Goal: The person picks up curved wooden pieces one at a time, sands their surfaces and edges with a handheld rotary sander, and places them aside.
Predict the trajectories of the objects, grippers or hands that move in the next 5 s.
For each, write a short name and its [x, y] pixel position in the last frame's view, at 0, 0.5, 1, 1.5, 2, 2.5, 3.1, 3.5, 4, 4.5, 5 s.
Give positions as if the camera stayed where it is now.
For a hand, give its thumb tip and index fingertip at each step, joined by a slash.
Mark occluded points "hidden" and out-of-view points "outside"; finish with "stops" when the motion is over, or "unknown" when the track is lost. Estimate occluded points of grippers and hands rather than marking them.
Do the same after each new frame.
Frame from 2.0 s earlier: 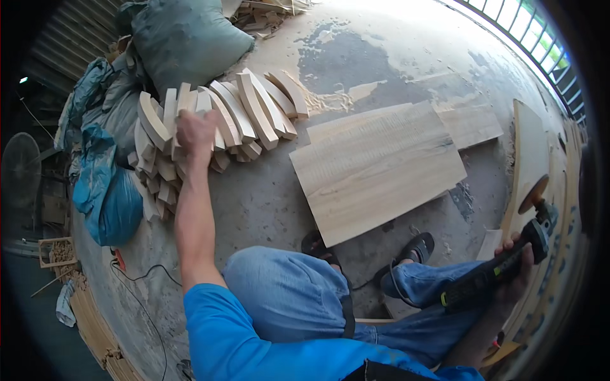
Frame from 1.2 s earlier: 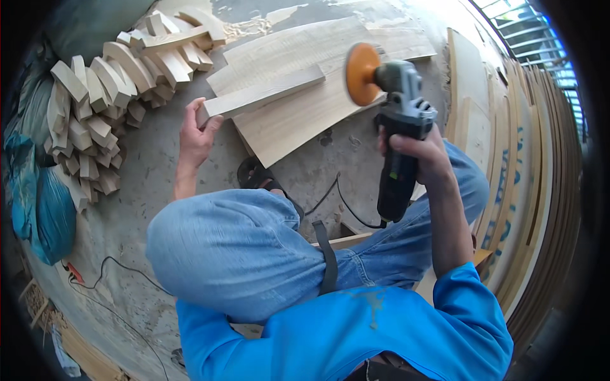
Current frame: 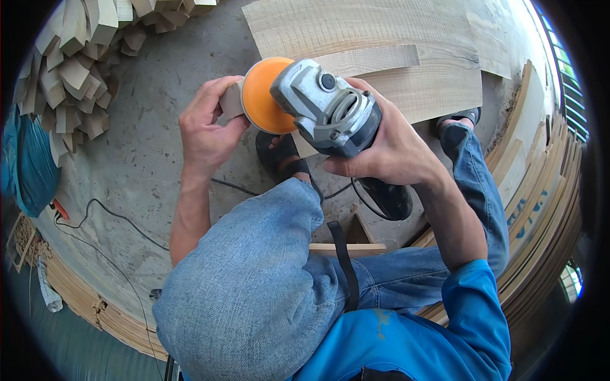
handheld rotary sander with orange disc: [343, 127] [389, 110] [453, 109] [370, 125] [359, 117] [431, 109] [388, 129] [344, 123] [419, 102] [448, 111] [340, 134]
curved pale wooden piece: [326, 65] [308, 76] [336, 64] [333, 63] [326, 64] [329, 68] [318, 68] [329, 65] stops
right hand: [332, 174]/[324, 89] [369, 134]/[377, 73] [434, 114]/[446, 90] [357, 162]/[352, 82] [340, 160]/[337, 77] [413, 124]/[428, 83] [374, 163]/[371, 85] [332, 169]/[323, 84] [400, 119]/[410, 78] [432, 119]/[436, 98] [334, 181]/[321, 93]

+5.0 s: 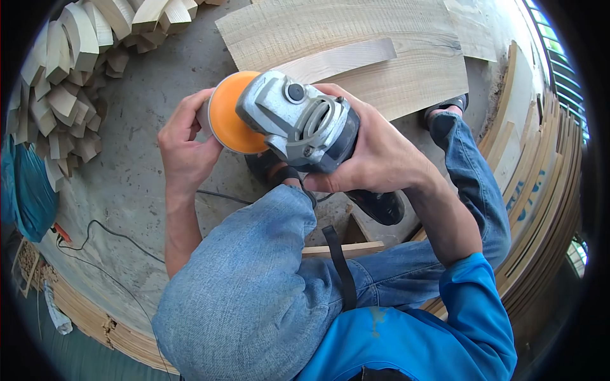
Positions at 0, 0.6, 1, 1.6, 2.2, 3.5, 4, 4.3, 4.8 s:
handheld rotary sander with orange disc: [316, 138] [399, 110] [439, 103] [315, 140] [404, 111] [339, 114] [436, 96] [422, 102] [306, 126]
right hand: [314, 186]/[296, 99] [380, 136]/[387, 85] [417, 115]/[427, 92] [310, 185]/[296, 99] [385, 132]/[398, 84] [330, 155]/[324, 82] [412, 103]/[424, 84] [404, 122]/[409, 89] [304, 176]/[290, 90]

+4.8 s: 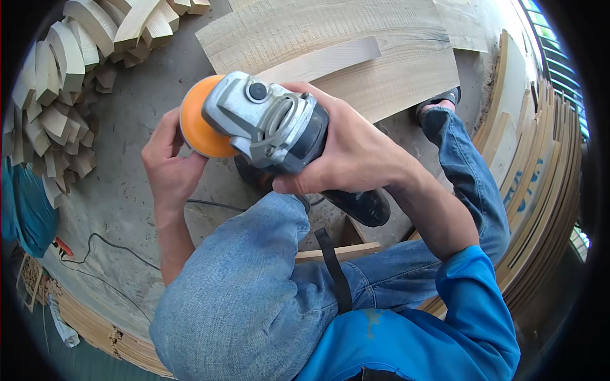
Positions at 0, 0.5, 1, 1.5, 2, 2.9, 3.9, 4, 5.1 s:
handheld rotary sander with orange disc: [286, 135] [368, 92] [459, 102] [528, 232] [529, 255] [545, 241] [531, 245] [528, 245] [509, 223]
curved pale wooden piece: [284, 72] [273, 82] [292, 75] [283, 55] [412, 36] [462, 180] [460, 163] stops
left hand: [212, 136]/[197, 103] [213, 138]/[198, 105] [218, 137]/[203, 107] [211, 91]/[216, 78] [495, 29]/[434, 9] [431, 197]/[428, 186] [445, 179]/[440, 153] [441, 178]/[437, 153] [40, 75]/[30, 96]
right hand: [286, 187]/[269, 98] [349, 122]/[356, 72] [442, 96]/[445, 88] [553, 229]/[539, 206] [549, 268]/[547, 242] [546, 272]/[545, 209] [540, 270]/[534, 217] [538, 268]/[533, 217] [531, 219]/[520, 206]

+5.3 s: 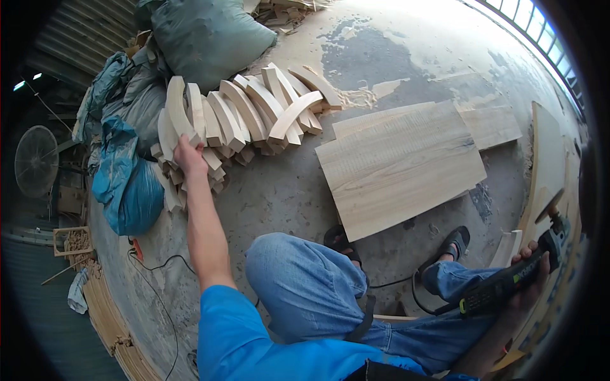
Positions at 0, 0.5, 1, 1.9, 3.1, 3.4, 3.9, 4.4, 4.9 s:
handheld rotary sander with orange disc: [524, 269] [526, 252] [410, 218] [356, 209] [391, 203] [353, 208] [389, 196] [430, 186] [354, 205]
curved pale wooden piece: [177, 109] [346, 192] [337, 189] [336, 181] [337, 182] [343, 177] [335, 183] [347, 178] [343, 176]
left hand: [183, 134]/[187, 133] [280, 172]/[302, 174] [311, 199]/[305, 181] [304, 209]/[304, 187] stops
right hand: [547, 252]/[534, 246] [531, 245]/[521, 233] [398, 241]/[401, 205] [350, 231]/[349, 193] [380, 221]/[383, 191] [345, 229]/[344, 191] [377, 212]/[383, 188] [414, 193]/[427, 181] [346, 228]/[343, 189]

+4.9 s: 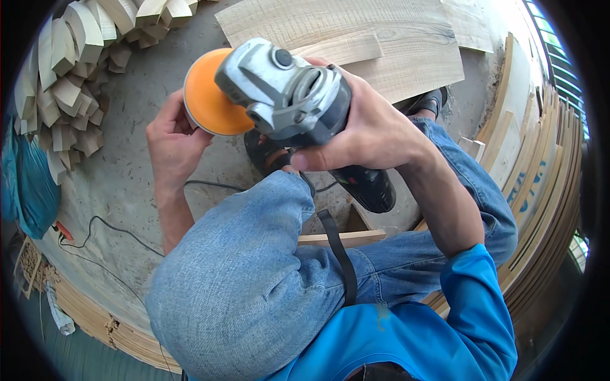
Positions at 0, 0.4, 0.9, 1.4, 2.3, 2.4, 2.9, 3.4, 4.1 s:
handheld rotary sander with orange disc: [310, 110] [328, 95] [415, 80] [346, 100] [385, 84] [403, 82] [379, 96] [300, 106] [414, 74]
curved pale wooden piece: [295, 55] [286, 64] [288, 66] [285, 65] [286, 66] [285, 65] [281, 67] [288, 56] [286, 67]
right hand: [302, 160]/[283, 79] [316, 137]/[310, 75] [391, 87]/[406, 68] [335, 139]/[325, 78] [364, 105]/[373, 72] [381, 96]/[393, 71] [365, 125]/[362, 84] [290, 150]/[277, 73] [393, 77]/[401, 74]

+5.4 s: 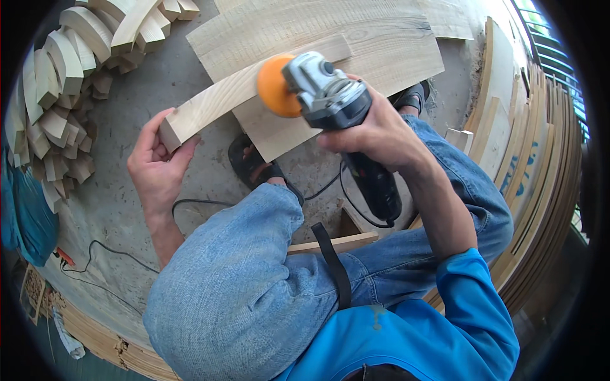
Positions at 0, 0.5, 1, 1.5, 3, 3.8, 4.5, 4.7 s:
handheld rotary sander with orange disc: [339, 108] [408, 91] [513, 184] [518, 231] [304, 114] [305, 124] [331, 98] [381, 87]
curved pale wooden piece: [248, 82] [259, 74] [265, 67] [266, 76] [252, 83] [252, 75] [235, 85] [247, 80]
left hand: [194, 137]/[175, 107] [193, 136]/[174, 109] [205, 107]/[190, 101] [212, 129]/[190, 112] [201, 130]/[183, 99] [192, 134]/[174, 102] stops
right hand: [326, 144]/[326, 87] [387, 98]/[402, 78] [524, 178]/[504, 159] [547, 236]/[540, 217] [297, 156]/[284, 89] [298, 170]/[279, 93] [317, 133]/[314, 87] [361, 100]/[372, 79]

